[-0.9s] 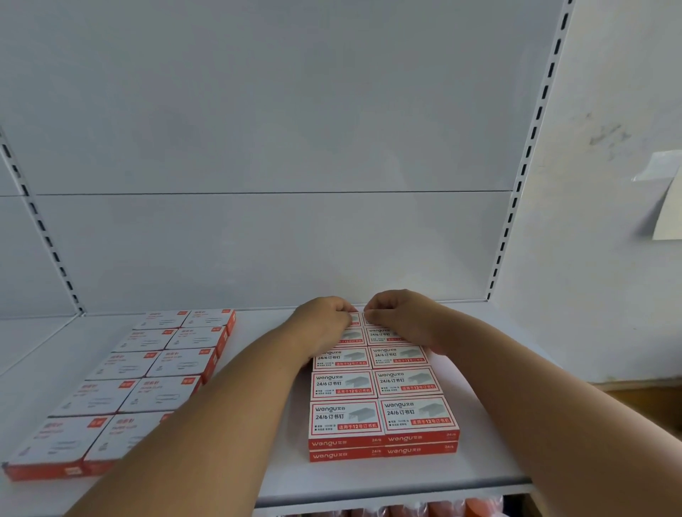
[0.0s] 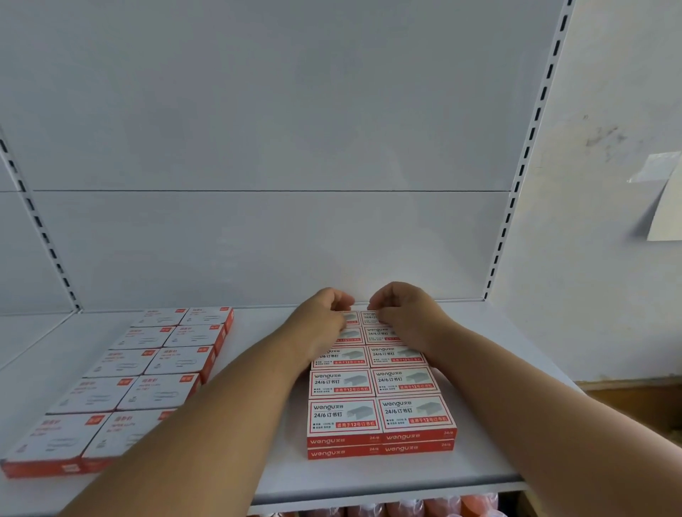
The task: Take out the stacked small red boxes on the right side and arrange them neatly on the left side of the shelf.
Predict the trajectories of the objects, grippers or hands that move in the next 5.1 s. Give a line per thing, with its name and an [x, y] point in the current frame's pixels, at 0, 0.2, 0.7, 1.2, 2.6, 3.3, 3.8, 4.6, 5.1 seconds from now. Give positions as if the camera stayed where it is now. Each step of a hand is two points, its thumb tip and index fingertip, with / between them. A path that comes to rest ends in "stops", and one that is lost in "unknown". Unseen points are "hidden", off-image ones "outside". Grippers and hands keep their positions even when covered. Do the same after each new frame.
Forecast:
left hand: [343, 314]/[354, 299] [325, 294]/[335, 283] [321, 278]/[334, 287] [320, 290]/[350, 317] [326, 303]/[343, 322] [307, 309]/[347, 333] [309, 326]/[329, 327] [349, 436]/[327, 388] [352, 437]/[326, 390]
right hand: [380, 312]/[369, 308] [387, 277]/[376, 288] [410, 264]/[386, 283] [414, 280]/[391, 318] [419, 287]/[395, 330] [432, 300]/[398, 342] [435, 317]/[404, 318] [412, 442]/[432, 403] [409, 446]/[436, 406]

